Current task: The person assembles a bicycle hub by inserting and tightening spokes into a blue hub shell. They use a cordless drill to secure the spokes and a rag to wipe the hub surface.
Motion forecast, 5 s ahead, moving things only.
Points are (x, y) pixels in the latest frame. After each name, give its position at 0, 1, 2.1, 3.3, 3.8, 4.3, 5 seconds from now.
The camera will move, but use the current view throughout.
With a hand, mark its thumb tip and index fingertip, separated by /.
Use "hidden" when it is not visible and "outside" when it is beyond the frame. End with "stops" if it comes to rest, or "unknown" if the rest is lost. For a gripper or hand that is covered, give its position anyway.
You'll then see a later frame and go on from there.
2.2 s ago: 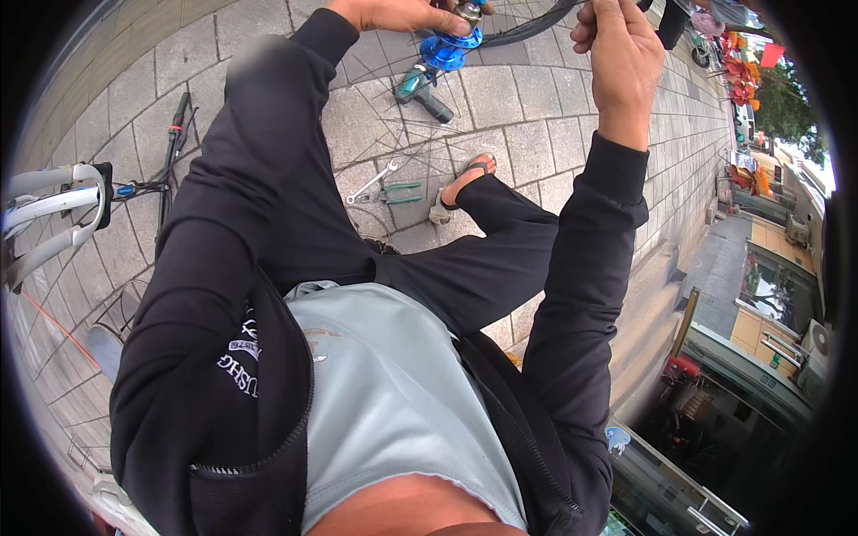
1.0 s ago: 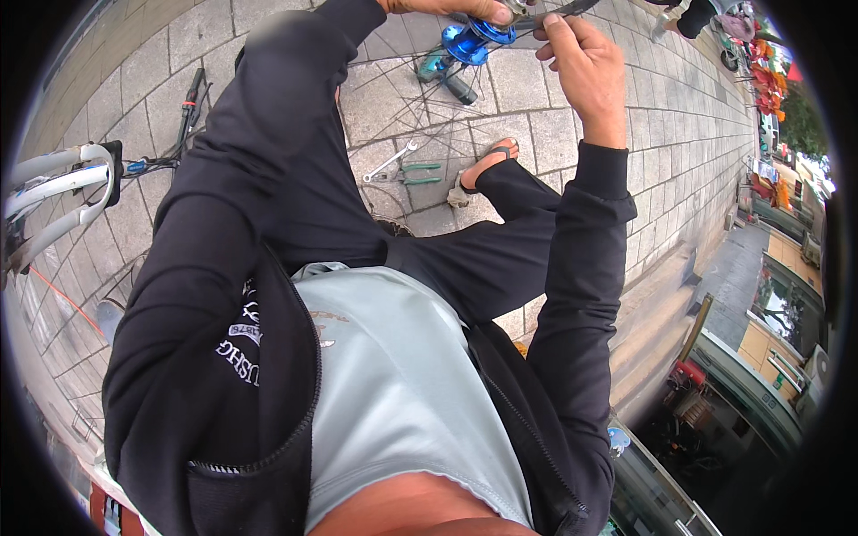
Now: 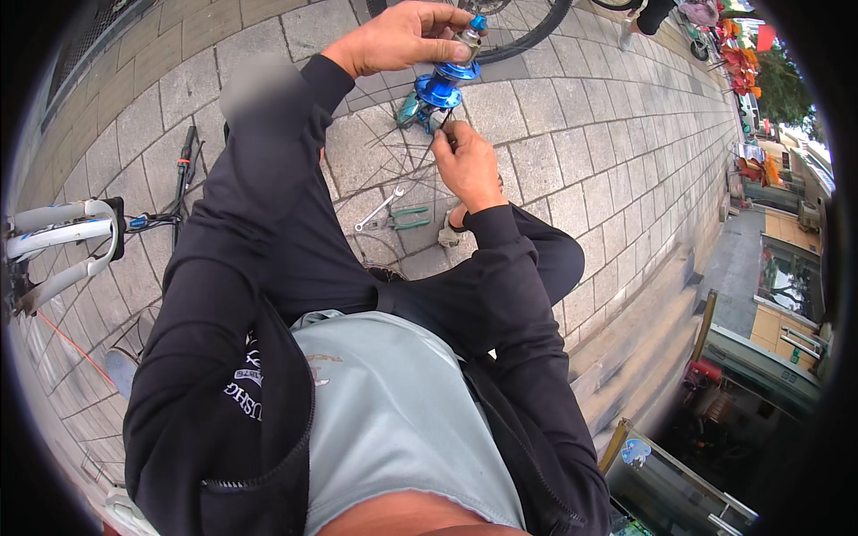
blue bicycle hub: (445, 80) (442, 42) (440, 109) (432, 116) (400, 104) (375, 43) (399, 29)
left hand: (464, 56)/(478, 32) outside (468, 78)/(459, 67) (460, 99)/(452, 86) (439, 88)/(425, 79) outside/(365, 8) outside
right hand: (442, 135)/(446, 132) (447, 163)/(449, 162) (458, 136)/(457, 132) (493, 61)/(489, 61) (517, 50)/(517, 51) (438, 168)/(447, 167) (397, 110)/(408, 89)

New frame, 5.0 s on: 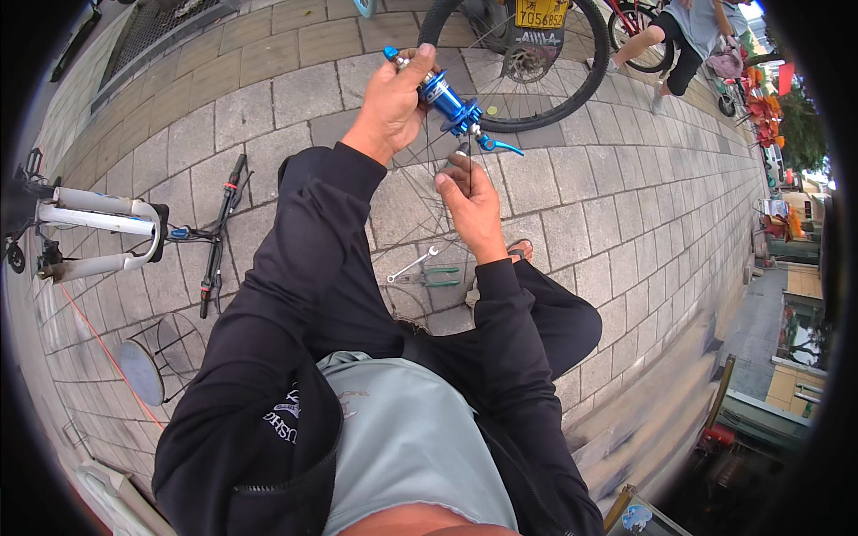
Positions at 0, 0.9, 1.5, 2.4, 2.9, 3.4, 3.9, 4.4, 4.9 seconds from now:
blue bicycle hub: (446, 102) (449, 116) (419, 100) (414, 104) (427, 107) (451, 140) (471, 165) (472, 186) (463, 194)
thin black spoke: hidden hidden hidden hidden hidden (459, 174) (498, 118) (511, 93) (539, 160)
left hand: (427, 47)/(429, 57) (434, 64)/(433, 69) (399, 45)/(403, 64) (398, 45)/(402, 66) (401, 37)/(413, 62) (478, 106)/(461, 100) (507, 140)/(489, 120) (516, 180)/(496, 143) (515, 200)/(499, 147)
right hand: (440, 177)/(451, 156) (427, 165)/(423, 159) (496, 225)/(491, 218) (479, 206)/(474, 201) (475, 198)/(465, 196) (463, 182)/(459, 180) (507, 92)/(501, 91) outside (527, 36)/(515, 43)

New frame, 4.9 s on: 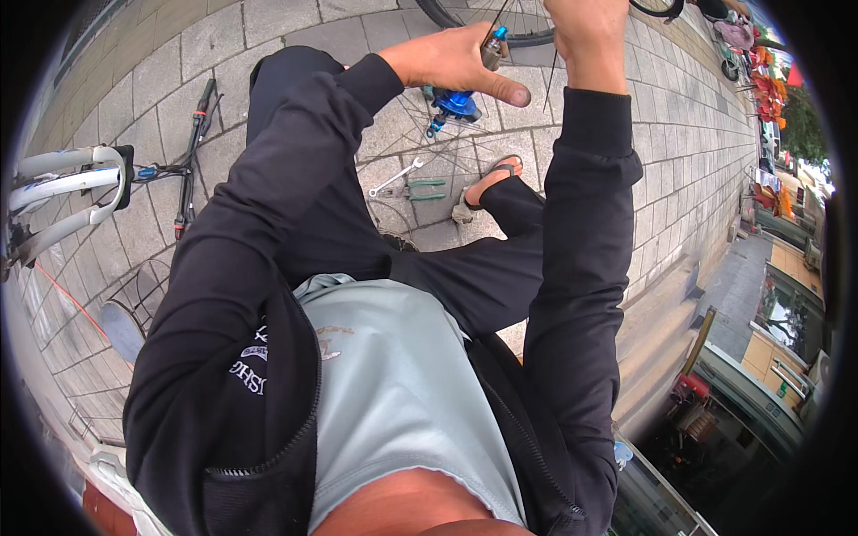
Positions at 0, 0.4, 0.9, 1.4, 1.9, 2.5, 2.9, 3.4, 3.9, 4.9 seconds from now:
blue bicycle hub: (461, 96) (449, 57) (450, 40) (456, 45) (450, 62) (454, 55) (453, 59) (453, 79) (452, 74) (453, 71)
thin black spoke: (554, 64) (603, 92) (426, 144) hidden hidden hidden hidden hidden hidden hidden
bunch of black spokes: hidden hidden hidden (522, 40) (555, 60) (548, 57) (583, 94) (566, 59) (506, 50) (476, 110)
left hand: (522, 106)/(503, 52) (496, 31)/(482, 16) (480, 13)/(470, 2) (471, 9)/(467, 2) (481, 12)/(484, 8) (485, 7)/(487, 6) (493, 12)/(493, 11) (499, 42)/(501, 30) (497, 34)/(501, 24) (487, 24)/(494, 14)
right hand: outside (663, 45)/(636, 55) (424, 152)/(432, 139) (510, 75)/(504, 63) (541, 40)/(520, 38) (546, 53)/(525, 46) (588, 91)/(568, 82) (576, 50)/(561, 43) (492, 58)/(499, 62) (464, 115)/(462, 103)

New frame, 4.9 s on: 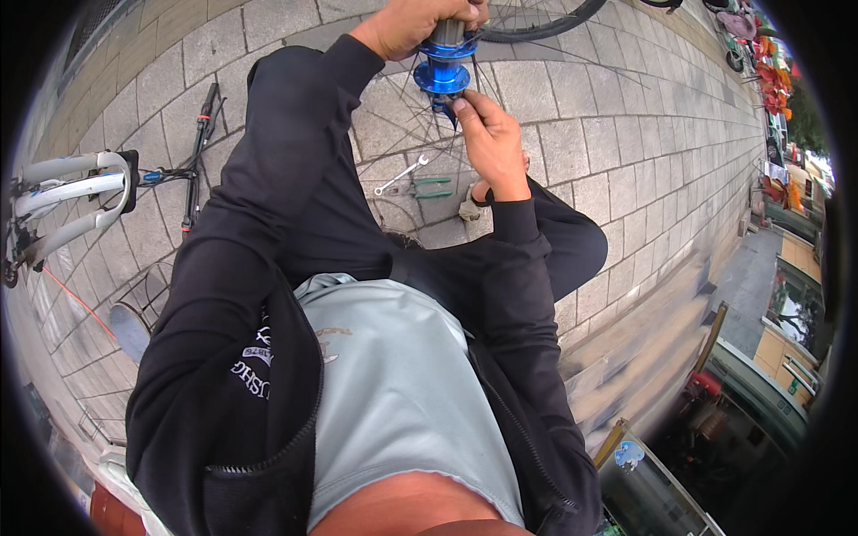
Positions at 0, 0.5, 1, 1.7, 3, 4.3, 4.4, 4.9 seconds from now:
blue bicycle hub: (444, 63) (444, 56) (429, 36) (450, 51) (463, 58) (460, 64) (462, 68) (461, 73)
bunch of black spokes: (472, 102) (473, 101) (477, 101) (492, 98) (490, 68) outside outside (495, 8)
left hand: (475, 13)/(482, 3) outside outside outside outside/(492, 3) (511, 31)/(507, 30) stops
right hand: (460, 108)/(458, 95) (454, 128)/(466, 101) (473, 134)/(471, 121) (491, 130)/(484, 127) (493, 90)/(494, 80) outside outside (507, 9)/(504, 6)

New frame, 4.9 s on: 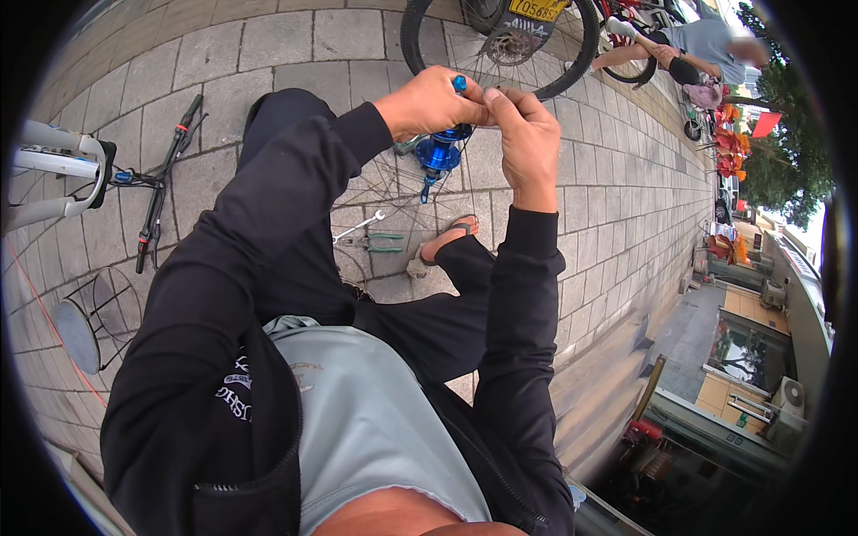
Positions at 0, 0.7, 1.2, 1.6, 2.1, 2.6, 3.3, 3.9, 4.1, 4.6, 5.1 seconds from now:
blue bicycle hub: (440, 147) (439, 147) (434, 147) (435, 147) (435, 147) (418, 164) (432, 104) (443, 120) (439, 109) (464, 104) (485, 95)
bunch of black spokes: (484, 91) (484, 91) (481, 93) (483, 93) (481, 95) (570, 120) (426, 153) (470, 133) (467, 123) (493, 134) (505, 129)
left hand: (494, 117)/(489, 114) (491, 116)/(487, 113) (487, 118)/(482, 115) (488, 120)/(486, 116) (480, 121)/(476, 119) (454, 167)/(469, 147) (447, 77)/(466, 60) (458, 70)/(473, 63) (449, 60)/(463, 55) (473, 64)/(475, 54) (474, 120)/(460, 104)
right hand: (494, 95)/(492, 89) (497, 92)/(486, 86) (491, 96)/(482, 88) (493, 97)/(486, 89) (487, 102)/(479, 91) (638, 91)/(625, 83) (430, 194)/(433, 191) (473, 148)/(476, 132) (473, 137)/(467, 131) (492, 144)/(502, 135) (503, 136)/(508, 131)

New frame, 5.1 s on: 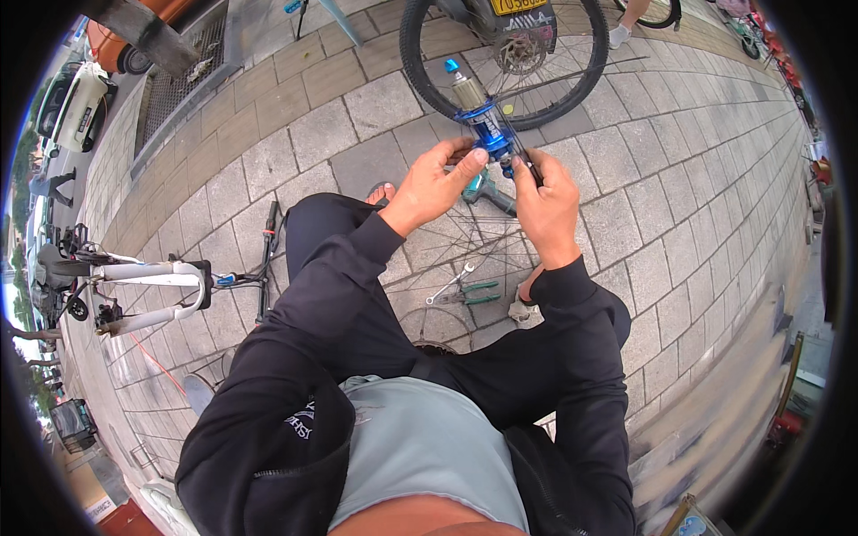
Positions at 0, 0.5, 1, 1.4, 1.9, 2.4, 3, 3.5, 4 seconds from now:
blue bicycle hub: (485, 127) (463, 146) (444, 143) (440, 144) (440, 148) (439, 186) (455, 213) (452, 265) (458, 279)
bunch of black spokes: (520, 154) (502, 198) (481, 202) (475, 210) (475, 210) (475, 236) (469, 234) (482, 247) (489, 257)
left hand: (483, 159)/(472, 146) (462, 140)/(472, 140) (444, 142)/(454, 137) (441, 148)/(460, 127) (429, 147)/(461, 138) (427, 173)/(450, 181) (448, 198)/(467, 213) (453, 248)/(465, 268) (461, 262)/(467, 281)
right hand: (519, 163)/(527, 154) (501, 194)/(489, 198) (495, 220)/(482, 236) (488, 227)/(471, 248) (479, 225)/(460, 245) (479, 237)/(465, 268) (462, 234)/(450, 263) (490, 241)/(501, 251) (503, 232)/(502, 245)

